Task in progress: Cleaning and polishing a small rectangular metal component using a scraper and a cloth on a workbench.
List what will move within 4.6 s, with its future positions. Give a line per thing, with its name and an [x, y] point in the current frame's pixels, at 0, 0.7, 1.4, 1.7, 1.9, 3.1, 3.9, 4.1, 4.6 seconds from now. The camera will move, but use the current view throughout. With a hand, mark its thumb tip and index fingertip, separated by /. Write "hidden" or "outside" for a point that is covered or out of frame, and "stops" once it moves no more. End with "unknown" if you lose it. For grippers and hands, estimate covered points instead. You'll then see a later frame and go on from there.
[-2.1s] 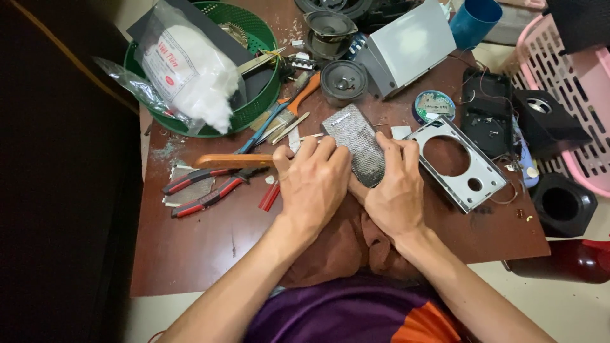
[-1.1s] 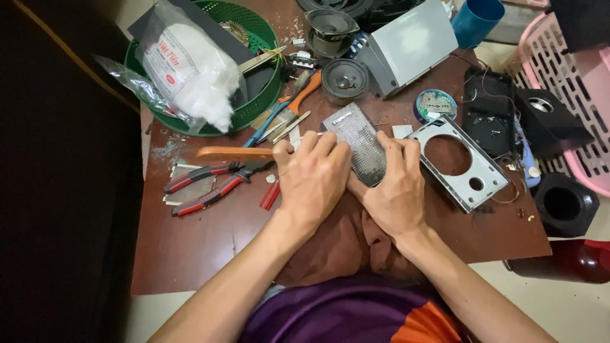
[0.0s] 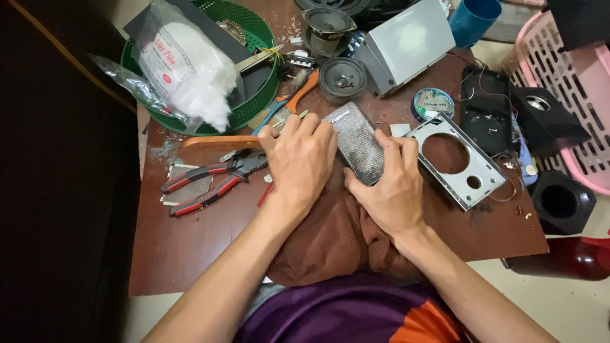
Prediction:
wooden-handled scraper tool: [242, 143] [248, 144] [255, 139] [255, 141] [253, 143] [246, 162] [242, 163] [240, 163] [240, 152]
left hand: [331, 129]/[323, 142] [337, 132]/[329, 142] [343, 129]/[337, 139] [344, 131]/[338, 141] [341, 135]/[338, 145] [337, 152]/[333, 164] [336, 152]/[332, 165] [333, 149]/[327, 162] [333, 140]/[325, 152]

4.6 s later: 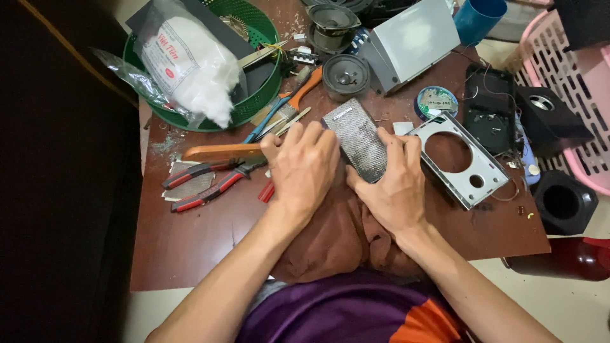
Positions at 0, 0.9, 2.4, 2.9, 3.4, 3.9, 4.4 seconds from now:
wooden-handled scraper tool: [242, 151] [250, 167] [251, 165] [249, 163] [251, 172] stops
brown cloth: [338, 234] [344, 241] [344, 242] [343, 241] [347, 244] stops
left hand: [335, 139]/[327, 151] [345, 162]/[338, 172] [338, 155]/[339, 166] [337, 150]/[336, 163] [340, 159]/[339, 170] [342, 162]/[338, 173] [345, 165]/[340, 178]

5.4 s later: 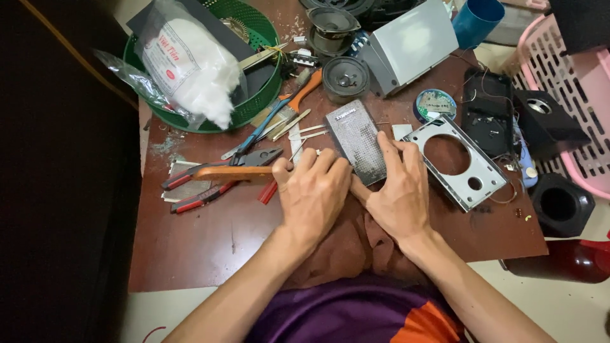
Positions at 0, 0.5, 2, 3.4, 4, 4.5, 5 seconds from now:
wooden-handled scraper tool: [254, 173] [251, 175] [244, 163] [242, 156] [237, 133] stops
brown cloth: [347, 246] [346, 246] [340, 240] [339, 238] [334, 230] stops
left hand: [341, 166]/[338, 179] [340, 163]/[335, 176] [335, 148]/[328, 159] [334, 145]/[328, 156] [328, 122]/[317, 126] [327, 122]/[317, 128] [326, 130]/[321, 139]
right hand: [354, 178]/[380, 136] [354, 179]/[381, 136] [355, 178]/[381, 136] [351, 182]/[380, 141] [353, 181]/[379, 137] [355, 181]/[379, 137] [342, 164]/[369, 130]

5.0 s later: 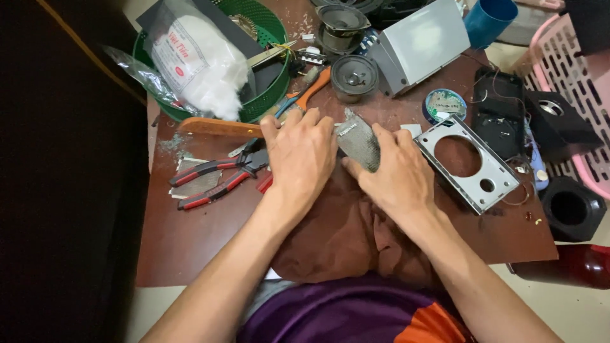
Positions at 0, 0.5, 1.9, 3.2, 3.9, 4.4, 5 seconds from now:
wooden-handled scraper tool: [239, 130] [233, 145] [240, 165] [245, 165] [245, 157] [246, 160] [249, 163]
rectangular metal mesh speaker grille: [359, 141] [357, 143] [356, 146] [357, 148] [367, 153] [353, 150] [354, 149]
brown cloth: [339, 230] [339, 233] [345, 236] stops
left hand: [333, 128]/[327, 137] [330, 132]/[322, 140] [328, 139]/[323, 143] [333, 142]/[327, 145] [333, 142]/[327, 145] [329, 140]/[329, 145] [330, 146]/[332, 149]
right hand: [349, 162]/[376, 128] [343, 167]/[377, 127] [340, 168]/[378, 128] [345, 167]/[377, 130] [360, 191]/[395, 155] [341, 184]/[375, 148] [343, 183]/[380, 148]

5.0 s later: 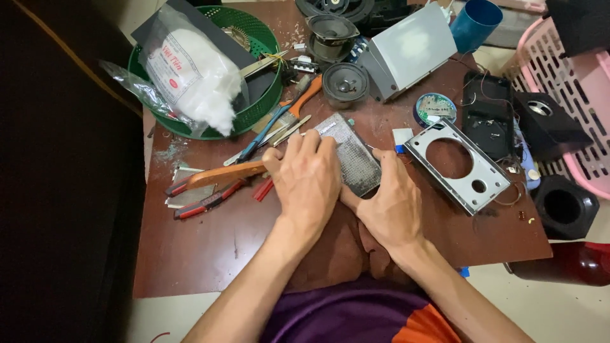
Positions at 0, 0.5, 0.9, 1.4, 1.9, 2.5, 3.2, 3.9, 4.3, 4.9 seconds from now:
wooden-handled scraper tool: [246, 170] [249, 172] [244, 169] [249, 166] [250, 164] [253, 165] [250, 166] [252, 159] [259, 167] [256, 154]
left hand: [325, 152]/[327, 155] [331, 157]/[332, 159] [323, 148]/[323, 152] [327, 147]/[329, 151] [331, 149]/[333, 152] [334, 153]/[335, 156] [329, 148]/[330, 150] [332, 145]/[334, 149] [338, 154]/[342, 159] [332, 141]/[335, 148]

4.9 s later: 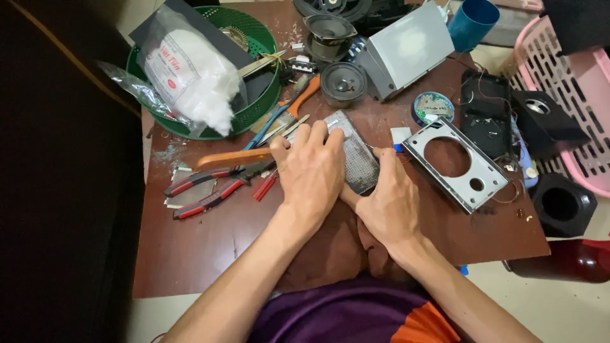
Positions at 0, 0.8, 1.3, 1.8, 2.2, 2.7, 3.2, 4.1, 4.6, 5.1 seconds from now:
left hand: [330, 142]/[333, 149] [333, 144]/[336, 150] [336, 148]/[340, 152] [336, 145]/[340, 149] [335, 140]/[337, 144] [336, 142]/[338, 144] [340, 145]/[344, 147] [341, 144]/[341, 146] [342, 151]/[346, 154] [346, 154]/[348, 156]

